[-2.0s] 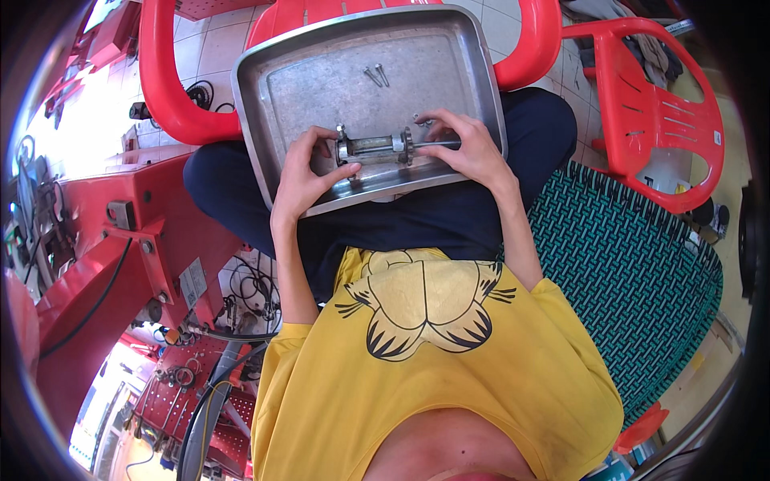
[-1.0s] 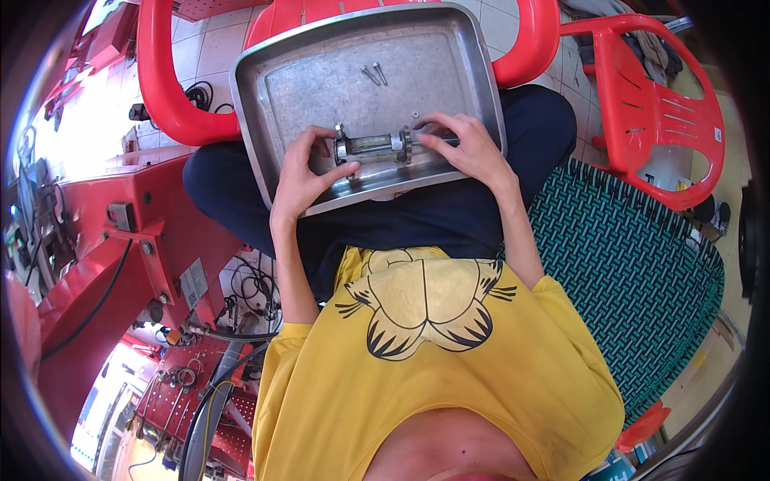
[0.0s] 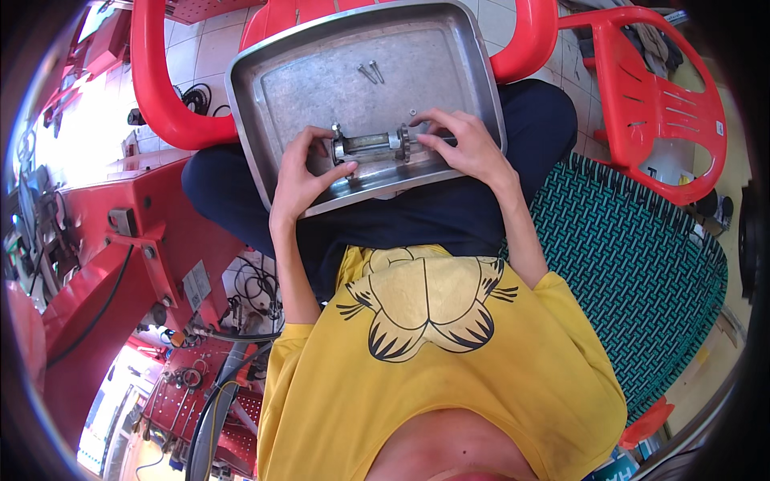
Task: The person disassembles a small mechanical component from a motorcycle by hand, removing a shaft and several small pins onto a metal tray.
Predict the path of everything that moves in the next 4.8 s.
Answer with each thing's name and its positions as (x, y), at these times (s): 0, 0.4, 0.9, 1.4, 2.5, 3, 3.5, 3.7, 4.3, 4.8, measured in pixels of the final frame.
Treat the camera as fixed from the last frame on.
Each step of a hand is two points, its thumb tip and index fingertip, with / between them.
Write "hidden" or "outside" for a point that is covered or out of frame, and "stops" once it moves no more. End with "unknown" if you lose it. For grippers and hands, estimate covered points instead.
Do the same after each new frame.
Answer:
metal cylindrical assembly with sprocket: (369, 144) (374, 142) (386, 143) (393, 144) (390, 144) (388, 145) (388, 144) (392, 141) (378, 138) (376, 134)
long thin steel shaft bolt: (433, 138) (430, 139) (434, 139) (434, 143) (432, 144) (432, 143) (434, 138) (434, 138) (422, 131) (418, 130)
left hand: (353, 167)/(331, 139) (351, 166)/(329, 138) (349, 167)/(328, 140) (348, 168)/(328, 139) (349, 168)/(327, 139) (349, 168)/(328, 139) (344, 161)/(328, 137) (343, 154)/(328, 132) (335, 145)/(319, 131) (334, 146)/(319, 125)
right hand: (421, 144)/(417, 123) (420, 145)/(414, 126) (418, 139)/(415, 115) (417, 144)/(416, 117) (419, 150)/(410, 120) (419, 148)/(409, 121) (446, 103)/(433, 93) (461, 95)/(450, 85) (422, 131)/(428, 122) (426, 121)/(429, 115)

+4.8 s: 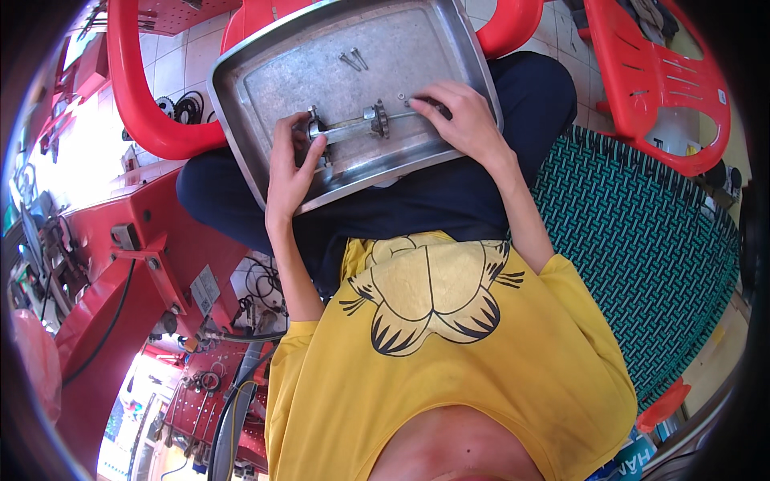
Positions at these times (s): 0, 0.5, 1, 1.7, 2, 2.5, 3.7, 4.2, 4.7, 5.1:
short steel bolt: (349, 63) (349, 63) (349, 63) (346, 63) (343, 70) (383, 98) (388, 107) stops
small steel nut: hidden hidden hidden hidden (415, 85) (402, 95) (403, 103) (395, 98) (397, 101) (396, 105)
left hand: (324, 139)/(307, 119) (301, 126)/(292, 110) (301, 125)/(289, 111) (353, 71)/(344, 60) (344, 78)/(332, 68) (377, 109)/(367, 100) (379, 114)/(369, 105) (378, 115)/(367, 107) (376, 116)/(366, 109) (373, 117)/(364, 113)
right hand: (415, 104)/(418, 97) (402, 97)/(410, 82) (404, 92)/(415, 82) (421, 88)/(424, 74) (418, 90)/(420, 78) (406, 102)/(409, 88) (397, 113)/(401, 94) (395, 122)/(400, 96) stops

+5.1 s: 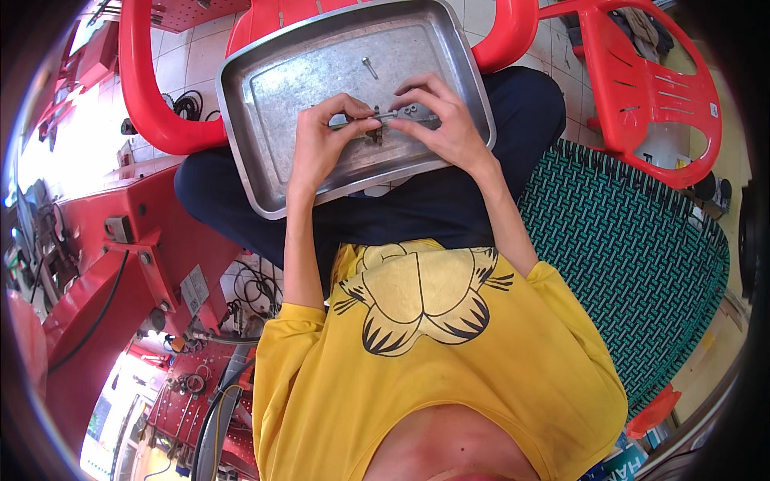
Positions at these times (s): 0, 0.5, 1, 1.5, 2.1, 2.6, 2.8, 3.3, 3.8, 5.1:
left hand: (371, 125)/(363, 120) (372, 125)/(362, 120) (371, 125)/(361, 120) (373, 125)/(360, 121) (374, 127)/(361, 123) (374, 127)/(359, 124) (374, 126)/(361, 124) (375, 127)/(363, 123) (383, 117)/(375, 109) (386, 124)/(370, 116)
right hand: (392, 128)/(396, 105) (390, 129)/(396, 108) (391, 133)/(396, 105) (389, 131)/(394, 108) (393, 126)/(395, 111) (391, 133)/(392, 109) (392, 134)/(393, 110) (393, 127)/(394, 114) (400, 116)/(401, 100) (406, 105)/(399, 113)

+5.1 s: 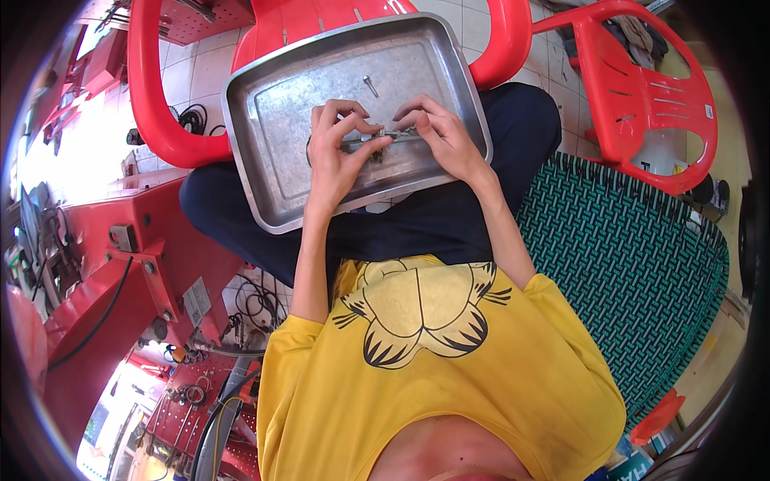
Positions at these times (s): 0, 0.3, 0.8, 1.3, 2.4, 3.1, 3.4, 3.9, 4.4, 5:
small steel nut: (384, 132) (383, 132) (388, 132) (386, 129) (399, 126) (385, 125) (387, 129) (390, 133) stops
left hand: (386, 141)/(371, 134) (385, 141)/(372, 133) (387, 143)/(377, 130) (391, 135)/(381, 126) (385, 133)/(377, 124) (379, 134)/(375, 117) (383, 138)/(379, 121) (386, 141)/(380, 122) (390, 136)/(380, 127) (387, 136)/(378, 127)
right hand: (405, 123)/(399, 130) (401, 131)/(396, 131) (399, 138)/(399, 123) (401, 130)/(403, 116) (395, 140)/(399, 119) (395, 142)/(394, 119) (402, 131)/(399, 125) (400, 134)/(400, 126) stops

